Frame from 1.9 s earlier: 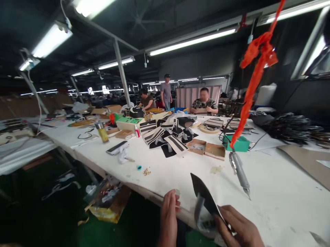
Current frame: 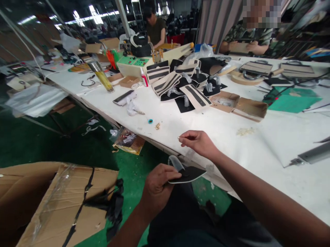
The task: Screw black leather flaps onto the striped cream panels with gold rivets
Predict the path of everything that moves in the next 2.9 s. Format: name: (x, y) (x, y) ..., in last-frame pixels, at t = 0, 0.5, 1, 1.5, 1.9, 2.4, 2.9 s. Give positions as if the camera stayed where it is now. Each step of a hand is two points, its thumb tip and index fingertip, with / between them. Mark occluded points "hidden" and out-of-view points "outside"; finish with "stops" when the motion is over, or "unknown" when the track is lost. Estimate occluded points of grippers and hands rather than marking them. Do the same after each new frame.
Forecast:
striped cream panel with black back and wrapped handle: (185, 174) (250, 224) (266, 238) (260, 228) (255, 213) (228, 207) (227, 204)
gold rivet fitting: (179, 138) (247, 209) (263, 223) (257, 214) (252, 204) hidden hidden
left hand: (181, 178)/(187, 178) (231, 209)/(251, 219) (249, 220)/(270, 230) (243, 213)/(266, 222) (245, 205)/(258, 210) (240, 174)/(239, 172) (239, 173)/(239, 171)
right hand: (183, 138)/(184, 141) (261, 216)/(255, 214) (278, 231)/(265, 216) (276, 224)/(262, 221) (277, 236)/(259, 210) (249, 176)/(252, 181) (246, 173)/(246, 176)

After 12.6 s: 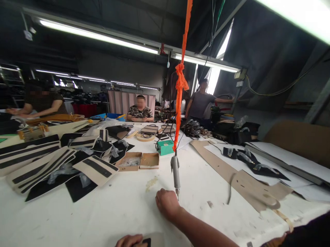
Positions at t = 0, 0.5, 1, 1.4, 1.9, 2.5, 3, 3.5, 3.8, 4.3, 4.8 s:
grey electric screwdriver: (176, 174) (176, 174) (176, 174) (176, 174) (176, 174) (176, 174) (176, 174) (176, 174) (179, 179) (160, 208) (157, 215)
right hand: (162, 196)/(163, 197) (163, 197)/(163, 198) (164, 198)/(164, 199) (161, 229)/(165, 235) outside outside outside (180, 178)/(189, 169) (174, 172)/(181, 173) (156, 207)/(162, 204) (151, 217)/(157, 214)

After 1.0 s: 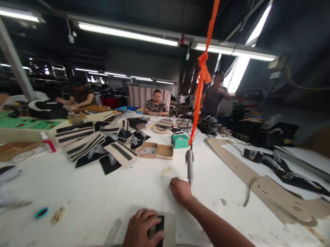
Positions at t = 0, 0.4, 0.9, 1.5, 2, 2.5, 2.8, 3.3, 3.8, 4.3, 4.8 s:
grey electric screwdriver: (190, 166) (190, 166) (190, 166) (190, 166) (190, 166) (190, 166) (193, 168) (177, 187) (173, 193) (173, 195) (171, 200)
striped cream panel with black back and wrapped handle: (162, 232) outside outside outside outside outside outside outside outside outside outside
left hand: (161, 234)/(165, 223) (172, 238)/(170, 224) (172, 238)/(170, 225) (171, 237)/(169, 224) (171, 237)/(169, 225) (169, 234)/(169, 223) (170, 236)/(169, 224) (173, 238)/(170, 224) (174, 238)/(171, 224) (174, 237)/(171, 224) (174, 238)/(171, 227)
right hand: (177, 183)/(177, 184) (174, 206)/(177, 212) (169, 228)/(171, 232) (169, 228)/(172, 229) (168, 222)/(170, 230) (194, 168)/(203, 162) (188, 162)/(195, 164) (172, 186)/(176, 186) (167, 194)/(172, 194) (164, 201)/(170, 197) (161, 210)/(167, 208)

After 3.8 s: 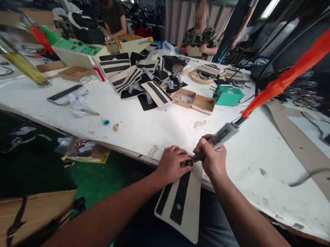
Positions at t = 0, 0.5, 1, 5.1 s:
grey electric screwdriver: (217, 141) (215, 142) (211, 145) (243, 136)
right hand: (205, 139)/(207, 140) (200, 144)/(204, 142) (195, 149)/(199, 149) unknown

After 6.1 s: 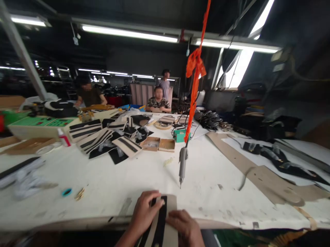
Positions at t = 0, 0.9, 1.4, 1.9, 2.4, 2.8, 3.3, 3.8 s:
striped cream panel with black back and wrapped handle: (162, 221) (168, 187) (155, 204) (156, 197) (147, 188) (149, 198) (140, 205) (130, 213)
gold rivet fitting: hidden (173, 163) (153, 182) (145, 171) (136, 173) (137, 184) (128, 192) (118, 201)
left hand: (168, 197)/(166, 194) (153, 190)/(152, 183) (152, 188)/(158, 185) (149, 181)/(156, 177) (157, 187)/(159, 194) (160, 205)/(167, 215) unknown
right hand: (177, 231)/(168, 219) (180, 180)/(181, 186) (171, 195)/(172, 192) (173, 190)/(175, 189) (169, 199)/(168, 192) (169, 221)/(176, 216) unknown

